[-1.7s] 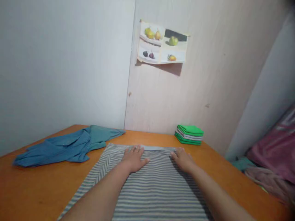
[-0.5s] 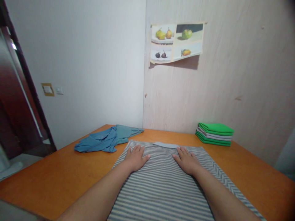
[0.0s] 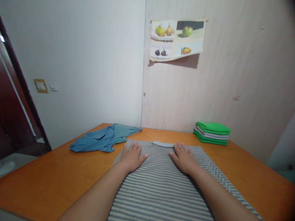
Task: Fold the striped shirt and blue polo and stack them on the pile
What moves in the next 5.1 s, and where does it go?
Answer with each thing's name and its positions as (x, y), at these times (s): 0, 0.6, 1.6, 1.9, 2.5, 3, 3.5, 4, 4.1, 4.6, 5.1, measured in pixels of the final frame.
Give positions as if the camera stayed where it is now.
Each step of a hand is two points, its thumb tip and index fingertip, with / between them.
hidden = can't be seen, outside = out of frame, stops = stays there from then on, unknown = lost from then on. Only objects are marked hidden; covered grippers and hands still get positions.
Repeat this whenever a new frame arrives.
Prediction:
gray and white striped shirt: (160, 176) (160, 176) (160, 176) (160, 176) (160, 176) (160, 176) (160, 176) (160, 176) (160, 176) (165, 181) (168, 175)
left hand: (148, 155)/(142, 147) (153, 163)/(148, 151) (153, 162)/(149, 152) (160, 174)/(157, 163) (167, 214)/(168, 190) (166, 217)/(161, 183) outside/(161, 186) (121, 202)/(124, 178) (116, 204)/(120, 181) (97, 208)/(100, 208) (109, 179)/(106, 183)
right hand: (170, 153)/(175, 145) (165, 158)/(168, 149) (201, 168)/(205, 161) (189, 175)/(193, 163) (182, 216)/(177, 208) outside/(176, 220) (211, 206)/(204, 201) (235, 212)/(228, 198) (240, 218)/(232, 205) outside (246, 204)/(248, 207)

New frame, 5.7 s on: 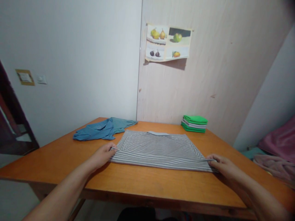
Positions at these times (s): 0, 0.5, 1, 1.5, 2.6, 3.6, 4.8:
left hand: (118, 150)/(115, 152) (119, 148)/(116, 151) (116, 149)/(117, 148) (126, 146)/(128, 143) (136, 153)/(133, 145) (158, 167)/(158, 154) unknown
right hand: (208, 162)/(207, 162) (205, 157)/(206, 158) (207, 156)/(206, 155) (198, 152)/(199, 148) (189, 157)/(191, 150) (163, 165)/(163, 153) (176, 162)/(178, 153)

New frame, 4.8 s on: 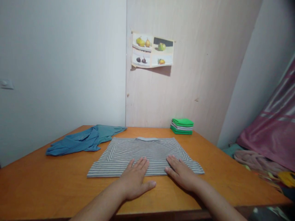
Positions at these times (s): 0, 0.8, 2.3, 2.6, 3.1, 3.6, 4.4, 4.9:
gray and white striped shirt: (146, 156) (146, 156) (147, 159) (147, 157) (147, 151) (147, 151) (143, 152) (143, 150)
right hand: (167, 169)/(168, 158) (180, 170)/(180, 161) (195, 168)/(193, 171) (194, 156)/(197, 162) (179, 139)/(182, 144) (175, 143)/(177, 144) (176, 141)/(178, 142) (160, 141)/(161, 139)

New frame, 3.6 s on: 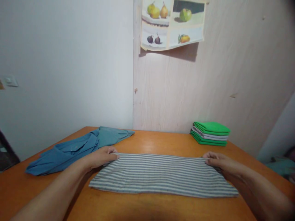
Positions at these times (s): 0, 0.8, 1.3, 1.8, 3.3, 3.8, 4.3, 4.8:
gray and white striped shirt: (161, 174) (155, 172) (156, 172) (156, 172) (161, 193) (156, 195) stops
left hand: (119, 157)/(116, 160) (116, 155)/(113, 156) (137, 160)/(139, 153) (144, 176)/(143, 157) (162, 174)/(158, 175) (162, 174)/(162, 172) (178, 198)/(170, 173) (178, 197)/(172, 175)
right hand: (205, 162)/(206, 163) (203, 156)/(205, 157) (181, 158)/(180, 153) (174, 169)/(175, 156) (216, 171)/(216, 174) (210, 170)/(204, 165) (200, 183)/(204, 169) (177, 195)/(177, 173)

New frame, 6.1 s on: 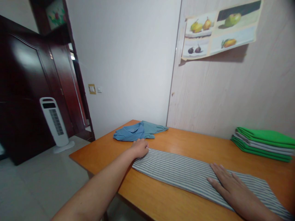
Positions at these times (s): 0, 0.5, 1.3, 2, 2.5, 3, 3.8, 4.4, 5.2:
left hand: (147, 149)/(148, 150) (146, 149)/(147, 149) (147, 150)/(146, 148) (144, 146)/(144, 146) (161, 161)/(156, 150) (176, 163)/(171, 151) (192, 183)/(184, 158) (193, 189)/(186, 160) (191, 184)/(184, 159)
right hand: (211, 183)/(210, 168) (210, 183)/(211, 168) (210, 182)/(210, 167) (210, 182)/(210, 167) (210, 181)/(210, 167) (208, 179)/(210, 166) (205, 173)/(207, 161) unknown

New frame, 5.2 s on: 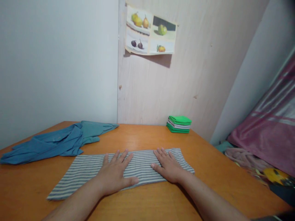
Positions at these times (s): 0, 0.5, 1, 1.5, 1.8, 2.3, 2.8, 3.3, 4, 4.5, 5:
gray and white striped shirt: (137, 168) (137, 168) (137, 168) (137, 168) (137, 168) (137, 168) (134, 170) (137, 171) (148, 168) stops
left hand: (137, 180)/(132, 156) (137, 180)/(133, 155) (124, 165)/(116, 153) (113, 167)/(105, 155) (103, 170)/(96, 157) (76, 163)/(67, 172) (79, 174)/(71, 176) (88, 159)/(86, 156) (129, 164)/(131, 160) (126, 148)/(124, 153) (134, 166)/(135, 158)
right hand: (152, 165)/(155, 152) (163, 156)/(167, 148) (164, 158)/(167, 149) (165, 158)/(167, 149) (165, 158)/(167, 149) (164, 158)/(166, 149) stops

